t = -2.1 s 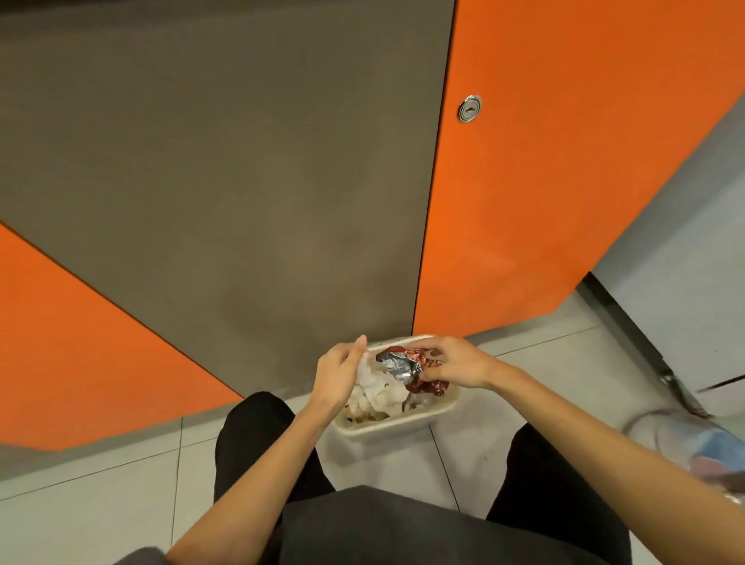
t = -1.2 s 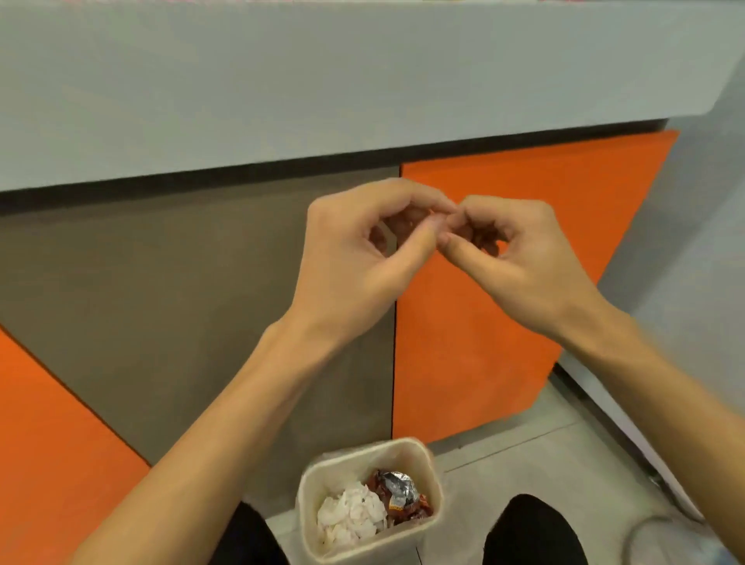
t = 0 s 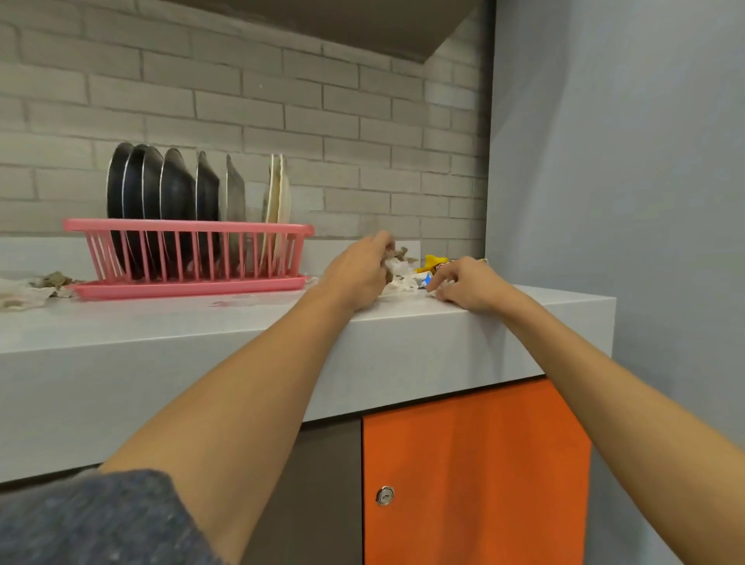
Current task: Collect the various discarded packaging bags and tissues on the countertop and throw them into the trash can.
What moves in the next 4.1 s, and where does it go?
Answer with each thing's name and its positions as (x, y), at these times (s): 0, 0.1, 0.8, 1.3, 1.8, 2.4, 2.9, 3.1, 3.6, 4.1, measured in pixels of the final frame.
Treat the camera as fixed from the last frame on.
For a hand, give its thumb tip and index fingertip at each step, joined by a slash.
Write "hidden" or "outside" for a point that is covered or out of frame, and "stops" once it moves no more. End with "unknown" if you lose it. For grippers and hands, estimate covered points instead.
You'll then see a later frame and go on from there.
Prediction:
crumpled brown and white tissue: (397, 263) (396, 273) (389, 244) outside outside outside stops
small white tissue scrap: (435, 291) (435, 293) (451, 300) outside outside hidden hidden hidden hidden hidden
left hand: (379, 267)/(390, 253) (377, 269)/(401, 256) (390, 250)/(379, 254) outside outside outside outside outside outside outside
right hand: (441, 290)/(428, 291) (436, 290)/(429, 293) (419, 273)/(451, 312) outside outside outside (85, 251)/(56, 259) outside outside outside

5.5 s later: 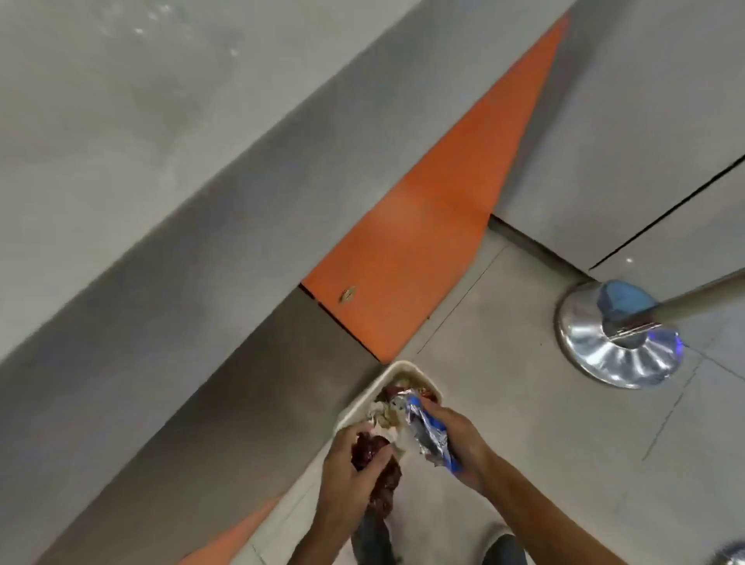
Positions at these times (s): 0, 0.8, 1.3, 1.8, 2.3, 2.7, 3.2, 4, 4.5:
dark red snack wrapper: (376, 468) (371, 411) (367, 424) stops
blue and silver wrapper: (427, 431) (386, 420) stops
clear plastic film: (71, 122) (71, 122) (71, 122) (71, 122) (71, 122) (66, 70) outside outside hidden
left hand: (396, 452)/(385, 434) (385, 437)/(393, 428) (376, 435)/(383, 432) (388, 486)/(427, 507) outside (64, 90)/(48, 60) outside outside unknown
right hand: (422, 405)/(409, 420) (395, 422)/(397, 418) (411, 413)/(406, 424) (468, 450)/(444, 450) (163, 109)/(123, 109) outside outside unknown

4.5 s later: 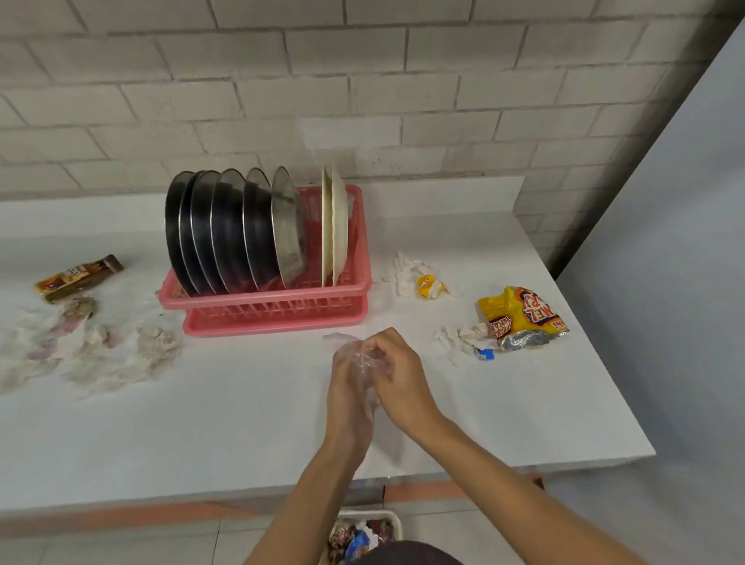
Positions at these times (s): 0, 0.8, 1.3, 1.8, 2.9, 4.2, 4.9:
clear plastic film: (359, 367) outside outside (388, 550) (378, 543) stops
clear plastic bag with pink strip: (361, 363) outside outside (388, 549) (378, 543) stops
left hand: (359, 346)/(375, 347) (292, 553)/outside outside (382, 548)/(384, 544) outside/(378, 563) (437, 455)/(443, 420) (499, 343)/(478, 323)
right hand: (373, 365)/(360, 360) outside outside outside outside (528, 382)/(538, 353) (513, 327)/(525, 305)

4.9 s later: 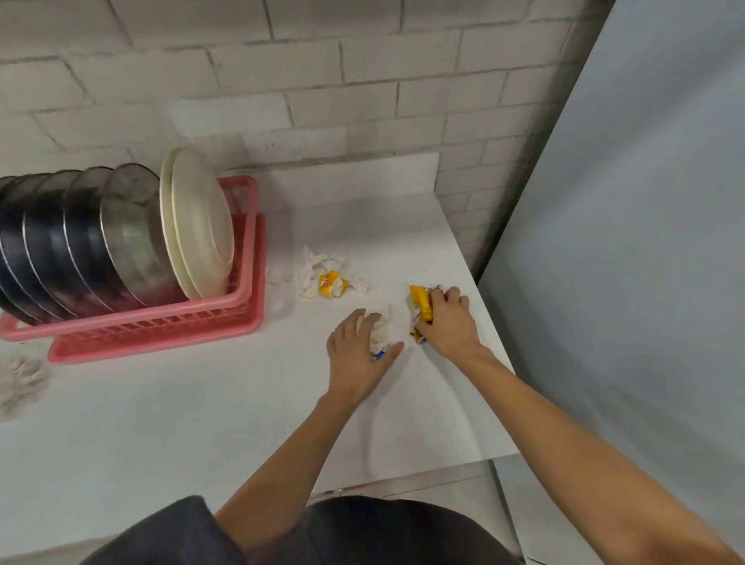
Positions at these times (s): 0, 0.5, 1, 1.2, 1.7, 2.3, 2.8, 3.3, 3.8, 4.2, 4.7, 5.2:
yellow snack bag: (423, 310) (429, 328) (374, 446) (326, 527) outside (316, 546) stops
white tissue with blue scrap: (380, 338) (393, 342) (348, 425) (299, 501) outside (306, 537) (307, 538) (295, 537) stops
left hand: (396, 343)/(380, 321) (397, 341)/(400, 330) (350, 416)/(334, 438) (293, 482)/(273, 520) outside (306, 533)/(311, 529) (314, 529)/(317, 521) (290, 538)/(296, 536) outside outside outside (294, 389)/(288, 352)
right hand: (419, 321)/(433, 296) (444, 332)/(439, 331) (381, 425)/(395, 448) (335, 490)/(349, 523) outside (315, 540)/(315, 534) (320, 541)/(315, 533) (316, 540)/(312, 541) outside outside outside (332, 435)/(337, 399)

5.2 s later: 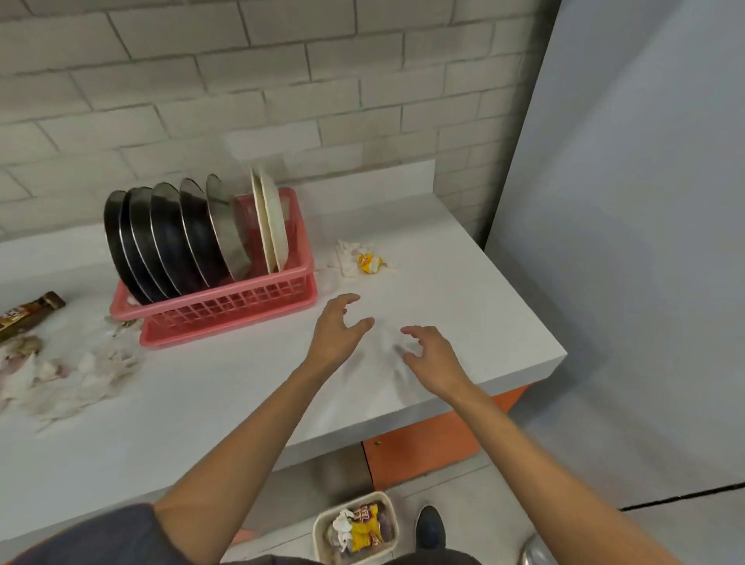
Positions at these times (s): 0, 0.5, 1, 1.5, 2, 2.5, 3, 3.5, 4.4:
white tissue with yellow-orange wrapper: (362, 261) (370, 263) (378, 306) (340, 346) (337, 381) (294, 518) (346, 530) (341, 534) (341, 533)
thin white tissue strip: (325, 268) (325, 268) (325, 268) (318, 271) (352, 355) (356, 512) (385, 529) stops
left hand: (372, 317)/(360, 296) (387, 250)/(356, 232) (387, 294)/(382, 294) (353, 334)/(350, 325) (344, 366)/(339, 365) (298, 519)/(289, 511) (354, 539)/(346, 525) (345, 544)/(338, 521) outside
right hand: (404, 353)/(401, 329) (424, 306)/(420, 297) (418, 279)/(412, 277) (320, 269)/(319, 265) (351, 354)/(347, 354) (344, 522)/(336, 515) (386, 533)/(380, 527) (377, 542)/(376, 523) outside

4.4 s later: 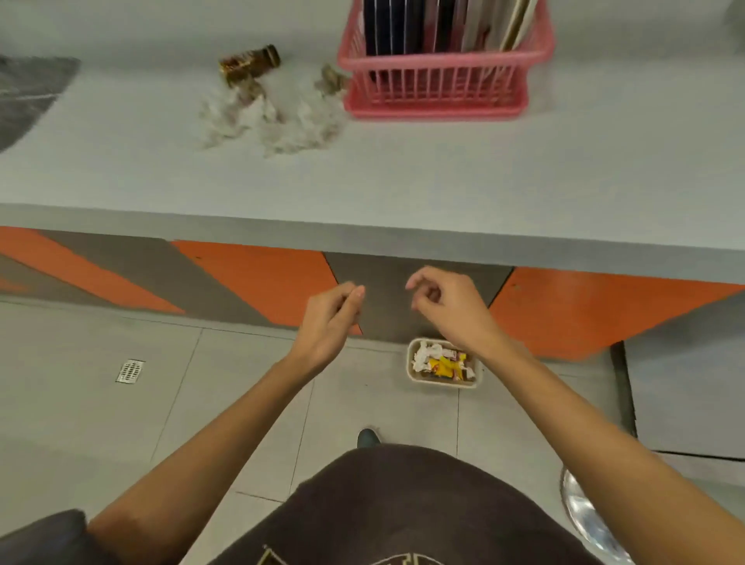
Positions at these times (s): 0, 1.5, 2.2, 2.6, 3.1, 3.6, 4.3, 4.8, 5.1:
small crumpled white tissue: (216, 135) (195, 129) (283, 135) (388, 235) (426, 326) (435, 350) (430, 344) hidden hidden
large crumpled white tissue: (303, 128) (279, 129) (352, 171) (443, 276) (474, 354) (458, 353) stops
left hand: (360, 288)/(353, 319) (210, 139)/(207, 145) (315, 147)/(305, 154) (411, 258)/(402, 250) (436, 332)/(432, 334) (441, 362)/(436, 349) (437, 364)/(439, 345) (445, 346)/(457, 355) (430, 326)/(448, 328)
right hand: (421, 299)/(406, 295) (278, 122)/(274, 100) (349, 115)/(357, 154) (459, 242)/(451, 262) (488, 345)/(478, 345) (461, 350)/(468, 352) (446, 365)/(445, 353) (469, 349)/(466, 348) (452, 339)/(448, 336)

